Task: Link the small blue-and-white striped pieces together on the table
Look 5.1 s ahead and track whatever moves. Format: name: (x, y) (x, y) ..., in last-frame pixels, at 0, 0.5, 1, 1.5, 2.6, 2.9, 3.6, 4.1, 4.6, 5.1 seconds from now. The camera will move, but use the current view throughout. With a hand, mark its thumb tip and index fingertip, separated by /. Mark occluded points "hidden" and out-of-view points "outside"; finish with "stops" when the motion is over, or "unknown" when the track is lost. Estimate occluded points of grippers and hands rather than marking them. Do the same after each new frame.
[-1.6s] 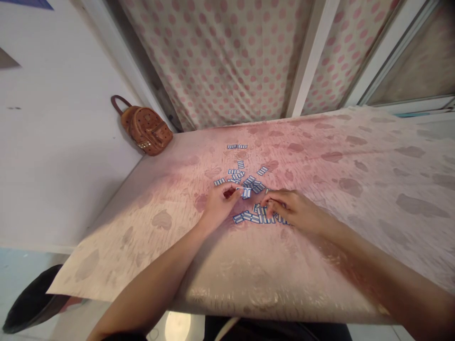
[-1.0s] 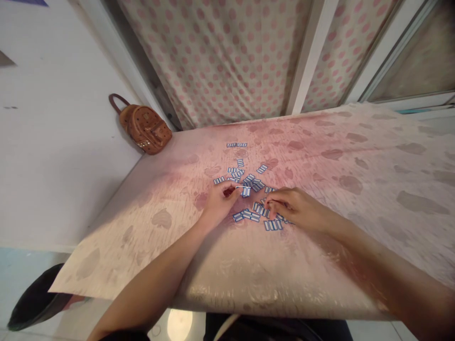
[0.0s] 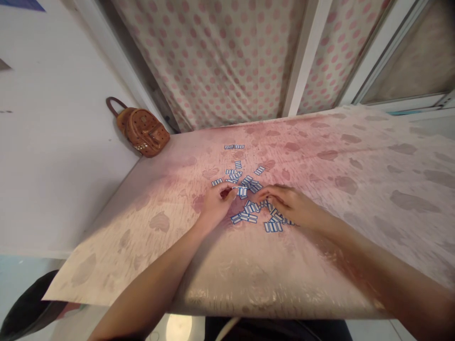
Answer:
stack of blue-and-white striped pieces: (242, 191) (242, 192) (248, 191) (258, 200) (259, 203) (254, 194) (250, 192) (252, 196) (255, 200) (256, 199)
blue-and-white striped piece: hidden (270, 192) (270, 196) (262, 199) (260, 203) hidden hidden hidden hidden hidden
blue-and-white striped piece: hidden hidden hidden hidden hidden (269, 201) (271, 203) (264, 189) (259, 200) (259, 198)
left hand: (238, 189)/(240, 192) (238, 190)/(240, 191) (245, 194)/(244, 195) (256, 201)/(256, 204) (259, 203)/(258, 206) (250, 194)/(249, 197) (247, 193)/(246, 195) (249, 195)/(249, 198) (256, 200)/(255, 204) (258, 200)/(256, 204)
right hand: (270, 197)/(258, 200) (281, 208)/(282, 205) (275, 198)/(272, 195) (270, 198)/(273, 201) (268, 199)/(268, 202) (274, 191)/(274, 191) (273, 199)/(273, 197) (275, 191)/(270, 191) (267, 198)/(270, 202) (263, 201)/(261, 192)

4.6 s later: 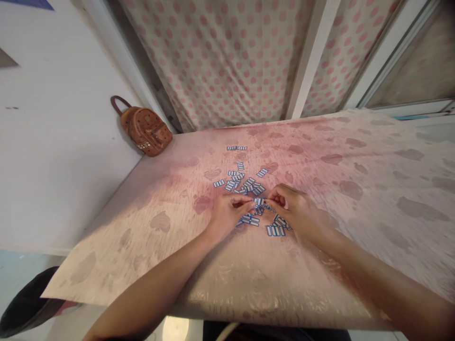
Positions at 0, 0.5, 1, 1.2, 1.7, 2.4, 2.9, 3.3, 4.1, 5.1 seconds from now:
stack of blue-and-white striped pieces: (258, 203) (259, 201) (259, 200) (260, 200) (259, 201) (260, 199) (260, 201) (253, 193) (255, 197) (260, 203)
blue-and-white striped piece: hidden hidden hidden hidden hidden hidden hidden (271, 205) (268, 190) (262, 203)
left hand: (259, 203)/(258, 207) (261, 202)/(258, 206) (259, 201)/(258, 203) (258, 200)/(257, 202) (260, 202)/(257, 205) (257, 199)/(256, 202) (260, 201)/(257, 205) (249, 193)/(248, 196) (252, 196)/(251, 199) (260, 203)/(259, 207)
right hand: (270, 201)/(273, 205) (266, 204)/(264, 195) (267, 202)/(261, 197) (270, 199)/(264, 201) (266, 201)/(264, 207) (266, 194)/(268, 205) (263, 199)/(267, 207) (275, 201)/(276, 200) (276, 196)/(272, 199) (270, 202)/(275, 208)

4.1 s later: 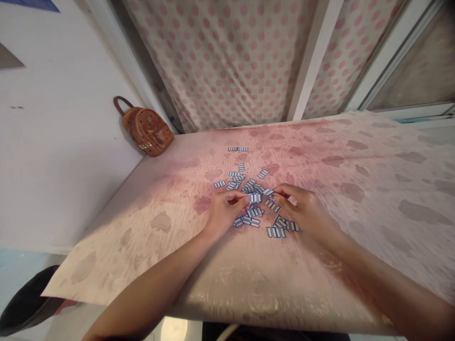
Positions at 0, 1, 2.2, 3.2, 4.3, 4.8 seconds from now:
blue-and-white striped piece: (268, 191) (263, 204) hidden hidden hidden hidden
blue-and-white striped piece: (273, 207) hidden (270, 205) (270, 196) (261, 204) (265, 202)
left hand: (252, 197)/(251, 200) (261, 205)/(259, 208) (249, 197)/(250, 200) (252, 198)/(251, 202) (261, 205)/(260, 208) (259, 202)/(256, 204)
right hand: (276, 197)/(273, 200) (270, 203)/(275, 210) (275, 209)/(278, 207) (269, 200)/(271, 205) (267, 204)/(275, 212) (267, 207)/(259, 200)

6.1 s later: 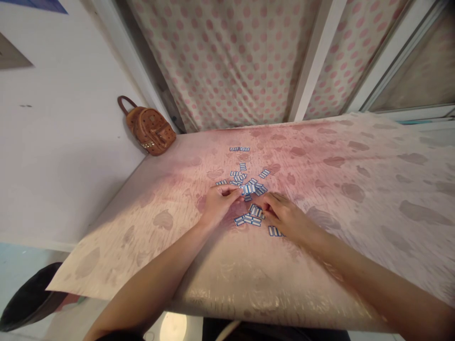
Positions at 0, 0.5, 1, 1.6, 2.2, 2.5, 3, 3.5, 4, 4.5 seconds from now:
stack of blue-and-white striped pieces: (248, 189) (249, 190) (256, 201) (262, 201) (261, 201) (262, 198) (247, 187) (248, 189) (255, 198) (259, 200)
blue-and-white striped piece: (259, 212) (275, 199) (264, 203) (264, 201) hidden hidden hidden hidden hidden hidden
blue-and-white striped piece: hidden (255, 212) (255, 212) (255, 212) (255, 212) (255, 212) (255, 212) (254, 214) (261, 199) (260, 200)
left hand: (244, 189)/(244, 192) (245, 190)/(245, 193) (254, 200)/(254, 204) (262, 201)/(260, 204) (262, 201)/(260, 203) (259, 198)/(257, 200) (244, 187)/(244, 189) (245, 189)/(244, 192) (252, 197)/(253, 199) (259, 200)/(257, 203)
right hand: (267, 209)/(266, 213) (282, 197)/(275, 200) (273, 200)/(267, 199) (272, 199)/(272, 198) (269, 200)/(269, 200) (266, 204)/(259, 191) (262, 212)/(255, 208) (261, 215)/(262, 214) (271, 200)/(267, 199) (270, 200)/(267, 201)

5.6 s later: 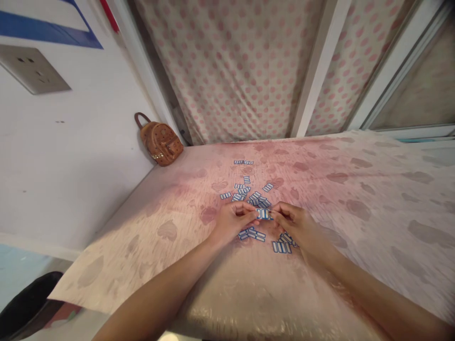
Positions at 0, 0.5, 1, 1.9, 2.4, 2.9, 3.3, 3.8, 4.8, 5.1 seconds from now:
stack of blue-and-white striped pieces: (264, 214) (236, 166) stops
blue-and-white striped piece: (247, 180) (247, 180) (247, 180) (247, 180) (264, 181) (290, 192) (288, 194) (287, 194) (272, 206) (274, 206)
blue-and-white striped piece: hidden hidden hidden hidden hidden hidden hidden (235, 186) (269, 193) (270, 193)
left hand: (263, 213)/(258, 214) (234, 168)/(230, 168) (238, 168)/(233, 167) (246, 179)/(245, 177) (260, 179)/(258, 179) (242, 185)/(237, 186) (238, 189)/(232, 189) (235, 188)/(232, 188) (272, 211)/(277, 197) (275, 211)/(276, 201)
right hand: (271, 212)/(274, 223) (275, 213)/(273, 221) (273, 220)/(272, 231) (274, 216)/(272, 226) (284, 202)/(284, 198) (295, 194)/(293, 198) (292, 194)/(292, 200) (292, 195)/(292, 202) (278, 209)/(273, 211) (279, 206)/(277, 210)

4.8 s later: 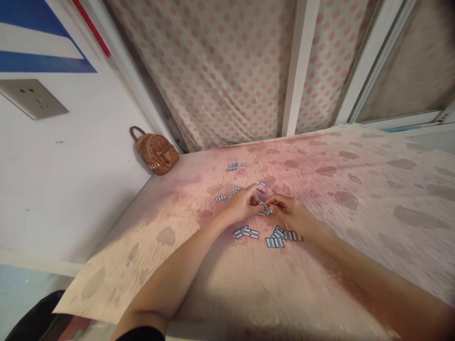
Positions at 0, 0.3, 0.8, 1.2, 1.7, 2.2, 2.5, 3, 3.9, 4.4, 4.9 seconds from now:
blue-and-white striped piece: (264, 204) (266, 204) (277, 195) (276, 197) (276, 198) hidden hidden hidden hidden hidden hidden
blue-and-white striped piece: (260, 191) (261, 191) (262, 192) (272, 197) (274, 198) (259, 191) (248, 192) (236, 186) (229, 184) (242, 191) (263, 205)
blue-and-white striped piece: (274, 242) (274, 242) (274, 242) (274, 242) (274, 242) (274, 242) (274, 242) (274, 241) (290, 237) (276, 210) (267, 205)
left hand: (264, 209)/(268, 195) (267, 209)/(268, 199) (260, 191)/(257, 193) (273, 195)/(272, 198) (275, 197)/(274, 200) (254, 192)/(254, 194) (244, 193)/(244, 195) (232, 186)/(233, 187) (226, 184)/(227, 186) (237, 192)/(239, 194) (257, 204)/(258, 207)
right hand: (269, 206)/(265, 208) (271, 204)/(270, 207) (283, 193)/(281, 189) (282, 194)/(282, 190) (282, 195)/(280, 192) (274, 213)/(276, 214) (280, 241)/(274, 227) (280, 240)/(274, 234) (291, 234)/(288, 233) (279, 214)/(276, 222) (272, 208)/(279, 217)

